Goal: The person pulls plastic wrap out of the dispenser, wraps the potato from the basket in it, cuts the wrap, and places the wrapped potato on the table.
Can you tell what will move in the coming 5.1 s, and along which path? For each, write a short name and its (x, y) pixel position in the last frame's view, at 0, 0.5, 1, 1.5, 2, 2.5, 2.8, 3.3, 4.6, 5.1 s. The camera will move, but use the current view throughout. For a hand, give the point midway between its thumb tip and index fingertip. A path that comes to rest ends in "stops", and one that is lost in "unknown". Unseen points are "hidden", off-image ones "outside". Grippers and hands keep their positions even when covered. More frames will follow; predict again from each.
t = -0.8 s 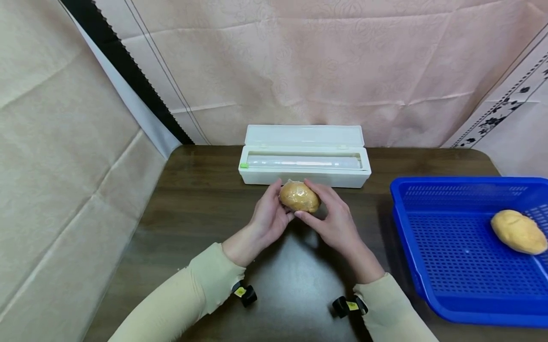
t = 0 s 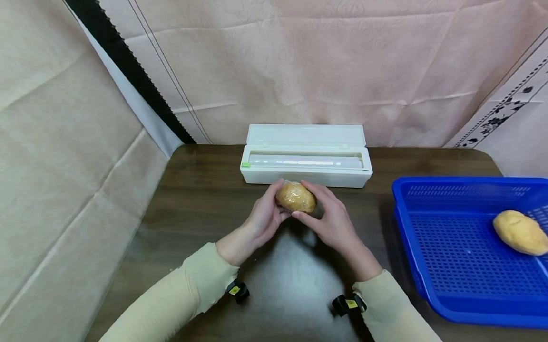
plastic-wrapped potato: (295, 197) (298, 198) (297, 201) (279, 200) (237, 198) (215, 197) (209, 197) (207, 199) (198, 196) (198, 196)
left hand: (286, 183) (281, 184) (284, 194) (249, 198) (209, 202) (194, 221) (193, 226) (195, 233) (244, 199) (251, 179)
right hand: (296, 198) (296, 199) (296, 201) (276, 200) (232, 196) (212, 196) (206, 196) (204, 197) (286, 183) (320, 177)

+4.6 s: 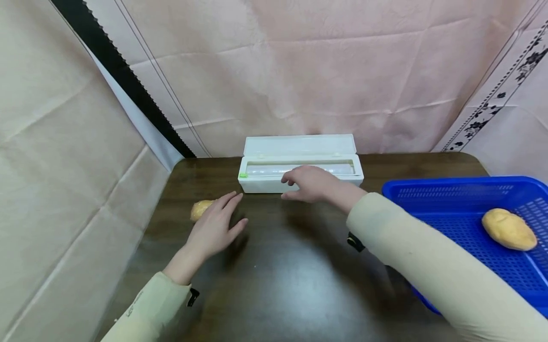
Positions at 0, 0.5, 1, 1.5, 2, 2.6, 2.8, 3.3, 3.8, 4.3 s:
clear plastic wrap sheet: hidden hidden hidden hidden hidden (300, 174) (300, 173) (301, 171) (301, 167) (301, 161)
left hand: (242, 207) (248, 188) (258, 180) (261, 180) (258, 180) (256, 181) (256, 179) (256, 174) (256, 170) (255, 162)
right hand: (281, 191) (314, 183) (339, 175) (343, 176) (340, 177) (343, 177) (342, 176) (343, 173) (343, 167) (343, 158)

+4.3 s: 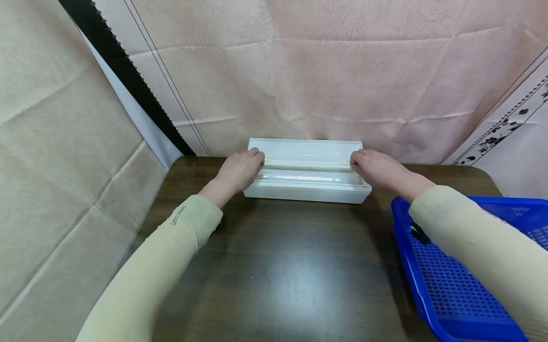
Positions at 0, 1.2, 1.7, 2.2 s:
clear plastic wrap sheet: (307, 168) (308, 163) (309, 159) (309, 155)
left hand: (258, 166) (256, 153) (256, 145) (253, 135)
right hand: (352, 168) (358, 157) (359, 150) (364, 142)

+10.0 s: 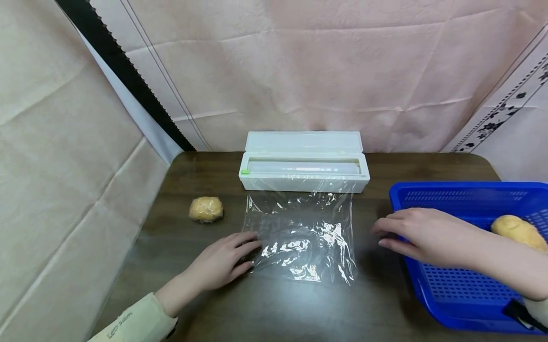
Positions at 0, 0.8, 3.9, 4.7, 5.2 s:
yellow potato: (518, 232) hidden hidden hidden (464, 183)
right hand: (375, 241) (445, 214) unknown

